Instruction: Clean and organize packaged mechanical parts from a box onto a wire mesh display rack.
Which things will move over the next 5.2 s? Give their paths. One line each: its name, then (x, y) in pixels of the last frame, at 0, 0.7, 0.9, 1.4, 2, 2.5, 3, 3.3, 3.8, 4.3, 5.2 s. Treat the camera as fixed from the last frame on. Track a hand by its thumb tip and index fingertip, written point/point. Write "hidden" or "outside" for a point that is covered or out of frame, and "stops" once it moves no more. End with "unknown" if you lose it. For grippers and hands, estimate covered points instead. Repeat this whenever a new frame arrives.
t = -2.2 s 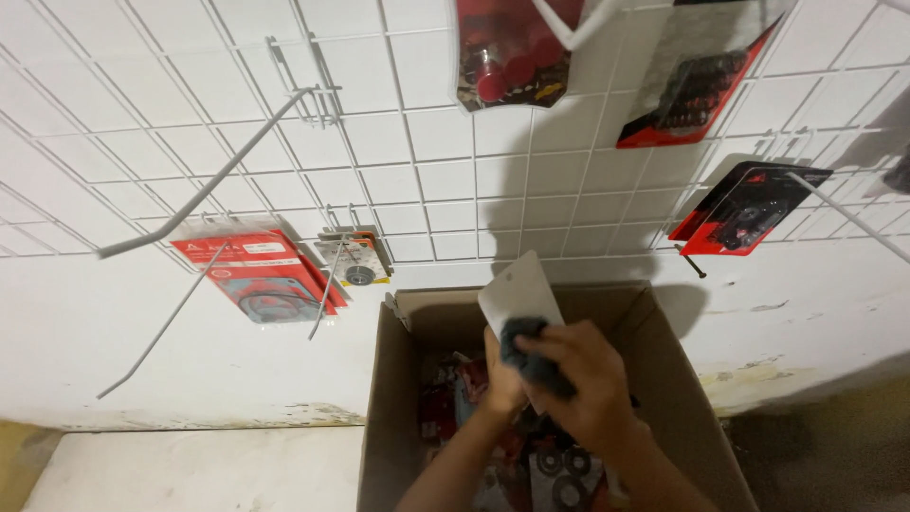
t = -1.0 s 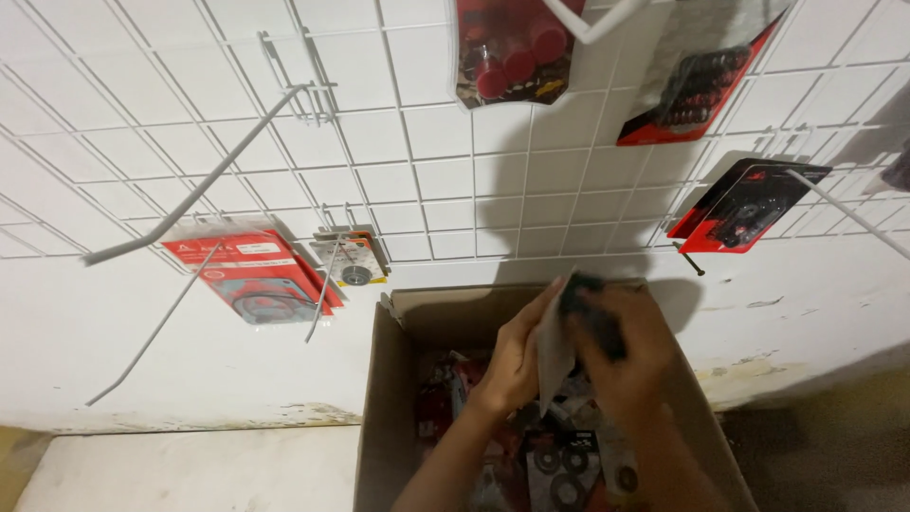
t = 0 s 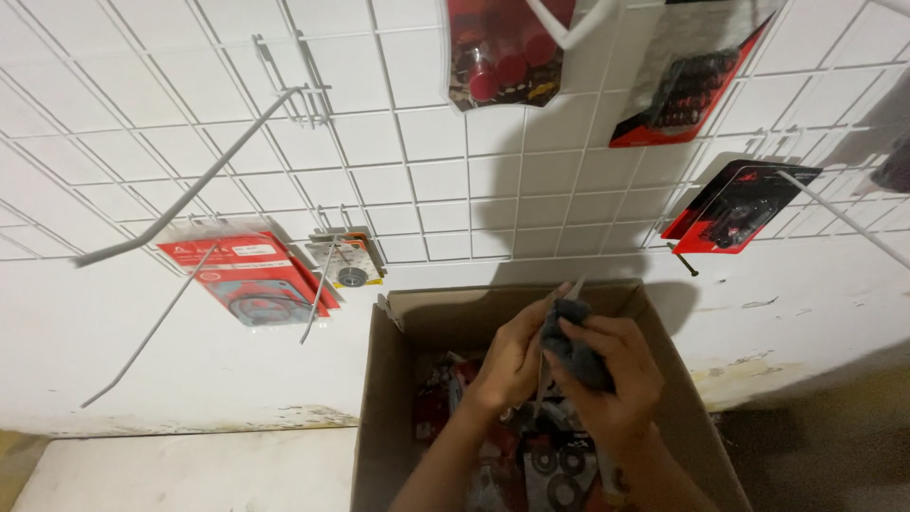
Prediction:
red and black pack of clutch springs: (550, 348) (552, 354) (551, 351) (553, 355) (551, 353) (557, 351) (554, 351) (551, 353) (553, 352) (556, 348) (525, 332)
dark grey cleaning cloth: (573, 344) (570, 346) (601, 315) (565, 350) (593, 327) (568, 344) (602, 313) (582, 325) (594, 318) (551, 336) (552, 317)
left hand: (550, 326)/(567, 290) (551, 325)/(569, 287) (548, 329)/(568, 291) (555, 327)/(581, 293) (545, 327)/(568, 291) (556, 330)/(577, 292) (542, 325)/(561, 291) (540, 327)/(561, 291) (548, 323)/(566, 292) (545, 334)/(556, 339) (503, 340)/(523, 322)
right hand: (550, 361)/(568, 329) (548, 365)/(564, 331) (580, 328)/(598, 296) (548, 371)/(560, 334) (570, 343)/(587, 310) (546, 361)/(563, 327) (581, 323)/(600, 294) (559, 337)/(578, 307) (575, 330)/(593, 300) (536, 355)/(546, 320) (560, 347)/(548, 307)

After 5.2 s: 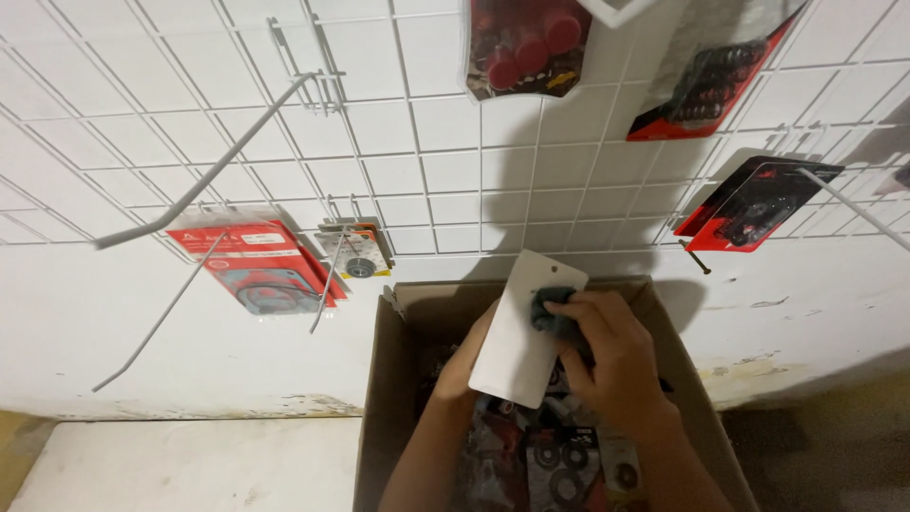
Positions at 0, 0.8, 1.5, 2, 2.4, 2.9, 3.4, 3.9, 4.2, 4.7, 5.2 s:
red and black pack of clutch springs: (528, 330) (529, 352) (533, 319) (530, 333) (541, 343) (524, 333) (522, 336) (507, 314) (473, 300) (484, 296) (528, 319)
dark grey cleaning cloth: (557, 316) (560, 305) (496, 363) (524, 335) (500, 371) (541, 321) (549, 323) (513, 352) (518, 348) (496, 377) (571, 310)
left hand: (506, 338)/(526, 320) (481, 363)/(504, 349) (531, 318)/(558, 312) (512, 317)/(523, 291) (537, 315)/(553, 316) (527, 315)/(538, 314) (510, 317)/(515, 305) (510, 312)/(507, 294) (518, 321)/(510, 299) (513, 328)/(497, 304) (498, 309)/(530, 316)
right hand: (565, 346)/(553, 307) (566, 321)/(551, 289) (520, 386)/(491, 361) (525, 365)/(516, 331) (508, 386)/(484, 361) (539, 348)/(538, 317) (556, 356)/(548, 316) (511, 378)/(508, 347) (513, 373)/(512, 337) (498, 401)/(491, 369) (556, 311)/(565, 293)

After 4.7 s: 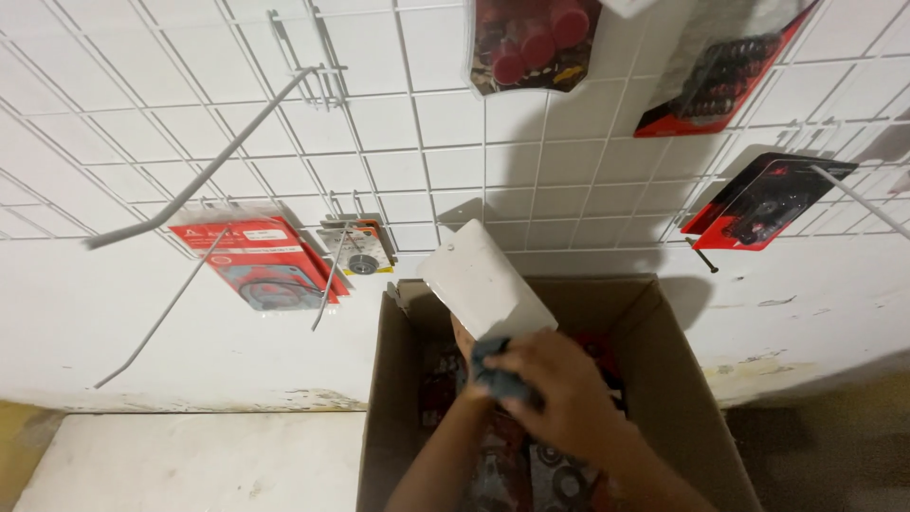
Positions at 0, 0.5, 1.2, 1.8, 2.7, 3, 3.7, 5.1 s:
red and black pack of clutch springs: (488, 292) (531, 314) (531, 327) (548, 358) (516, 310) (521, 308) (528, 331) (543, 321)
dark grey cleaning cloth: (499, 373) (575, 304) (581, 297) (579, 302) (503, 366) (517, 372) (562, 318) (493, 392)
left hand: (517, 323)/(500, 299) (501, 304)/(534, 311) (542, 323)/(563, 312) (555, 321)/(577, 330) (555, 322)/(570, 326) (554, 321)/(567, 324) (500, 365)/(512, 364) (545, 319)/(549, 321)
right hand: (502, 396)/(494, 364) (559, 306)/(569, 287) (578, 314)/(572, 283) (583, 320)/(566, 289) (527, 388)/(494, 368) (539, 398)/(510, 373) (571, 348)/(558, 314) (512, 416)/(488, 390)

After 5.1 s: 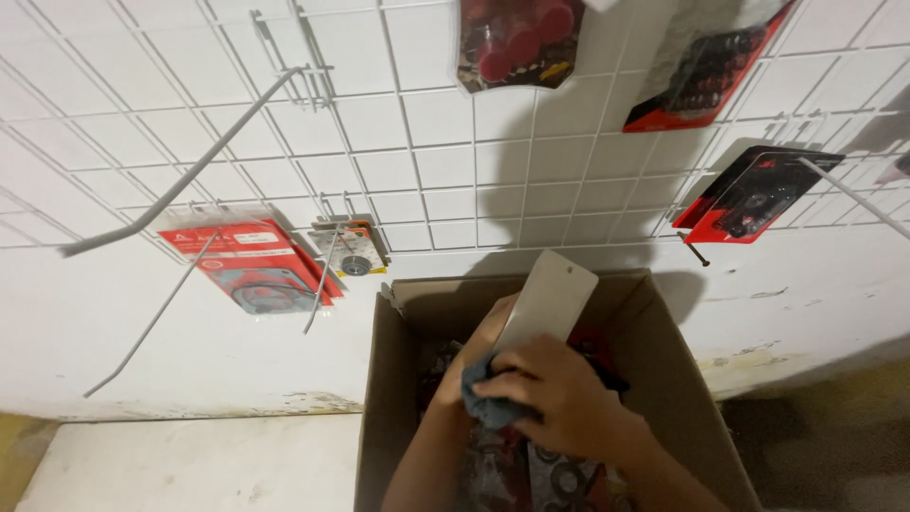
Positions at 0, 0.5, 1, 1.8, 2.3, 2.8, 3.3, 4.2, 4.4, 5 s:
red and black pack of clutch springs: (540, 320) (547, 326) (528, 329) (527, 299) (538, 300) (554, 317) (547, 331) (532, 301) (487, 284) (546, 306)
dark grey cleaning cloth: (491, 393) (497, 379) (586, 294) (588, 329) (630, 293) (546, 323) (575, 294) (525, 340) (521, 350) (594, 305)
left hand: (542, 319)/(546, 320) (554, 312)/(553, 315) (525, 294)/(549, 302) (523, 259)/(489, 240) (546, 294)/(510, 248) (515, 294)/(527, 279) (547, 275)/(554, 259) (527, 278)/(531, 299) (455, 258)/(521, 242) (506, 286)/(514, 274)
right hand: (510, 417)/(486, 391) (504, 401)/(486, 375) (578, 304)/(578, 278) (554, 349)/(568, 307) (610, 321)/(618, 268) (577, 342)/(545, 310) (605, 312)/(567, 282) (530, 386)/(517, 374) (556, 387)/(520, 370) (613, 327)/(578, 316)

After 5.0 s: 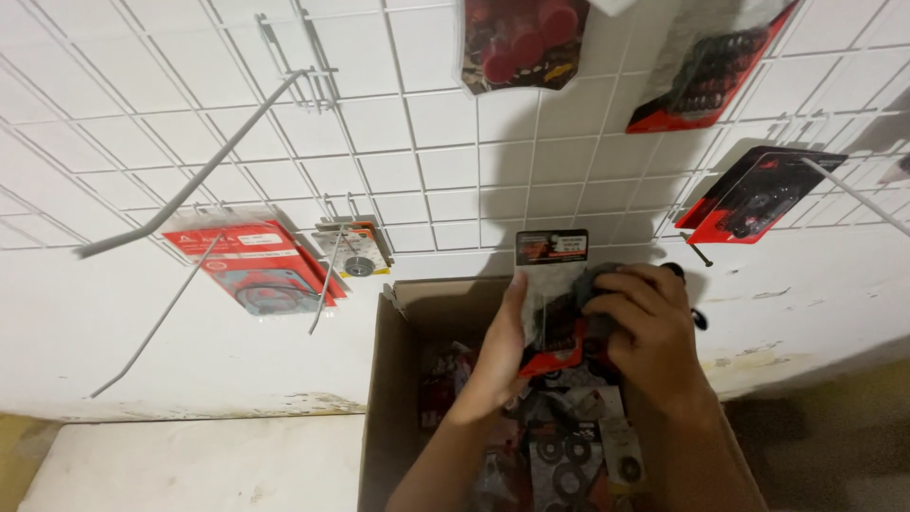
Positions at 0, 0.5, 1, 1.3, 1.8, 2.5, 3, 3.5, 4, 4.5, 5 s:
red and black pack of clutch springs: (550, 302) (567, 328) (556, 317) (547, 305) (533, 294) (526, 293) (676, 310) outside outside outside (836, 84)
dark grey cleaning cloth: (599, 299) (588, 300) (590, 307) (543, 361) (532, 344) (567, 437) stops
left hand: (512, 281)/(519, 270) (548, 291)/(583, 295) (526, 272)/(534, 276) (510, 284)/(525, 276) (498, 261)/(501, 265) (526, 258)/(520, 244) (637, 281)/(668, 231) outside outside outside (828, 10)/(806, 24)
right hand: (617, 322)/(582, 311) (619, 320)/(593, 278) (618, 327)/(585, 291) (581, 394)/(550, 364) (570, 354)/(529, 340) (565, 394)/(551, 356) (732, 314)/(760, 272) outside outside outside outside

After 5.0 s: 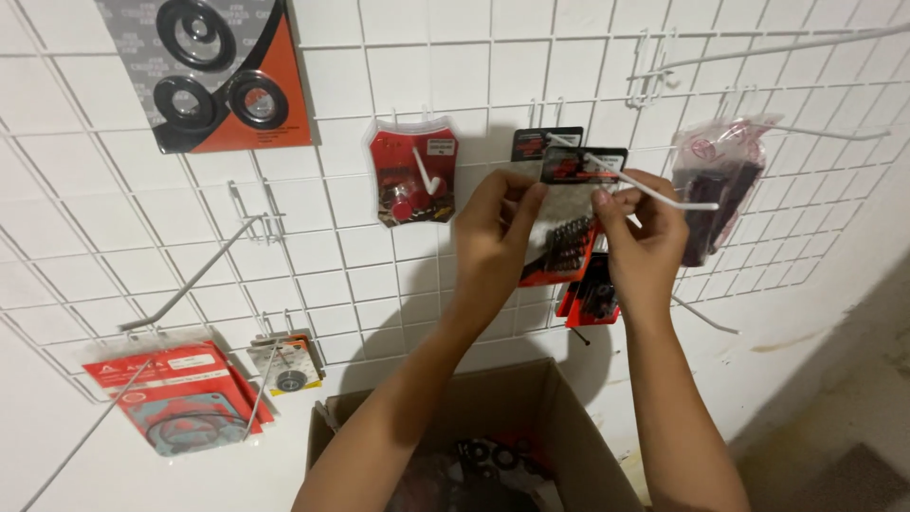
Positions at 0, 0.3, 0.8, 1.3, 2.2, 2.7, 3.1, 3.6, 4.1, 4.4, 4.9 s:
red and black pack of clutch springs: (569, 216) (550, 201) (533, 196) (532, 215) hidden hidden hidden hidden hidden hidden hidden
dark grey cleaning cloth: (491, 498) (491, 498) (491, 498) (491, 498) (519, 492) (508, 451) (506, 472) outside (466, 479) stops
left hand: (540, 186)/(539, 191) (525, 173)/(524, 177) (500, 175)/(500, 174) (500, 232)/(493, 205) (473, 429)/(478, 417) (481, 502)/(477, 493) (469, 509)/(479, 474) (455, 494)/(452, 484) outside outside outside
right hand: (596, 193)/(620, 176) (575, 175)/(594, 159) (556, 171)/(571, 160) (562, 209)/(572, 194) (504, 507)/(508, 447) (521, 467)/(520, 426) (512, 484)/(511, 451) outside/(512, 501) (477, 492)/(464, 455) (474, 489)/(463, 453) (471, 488)/(460, 447)

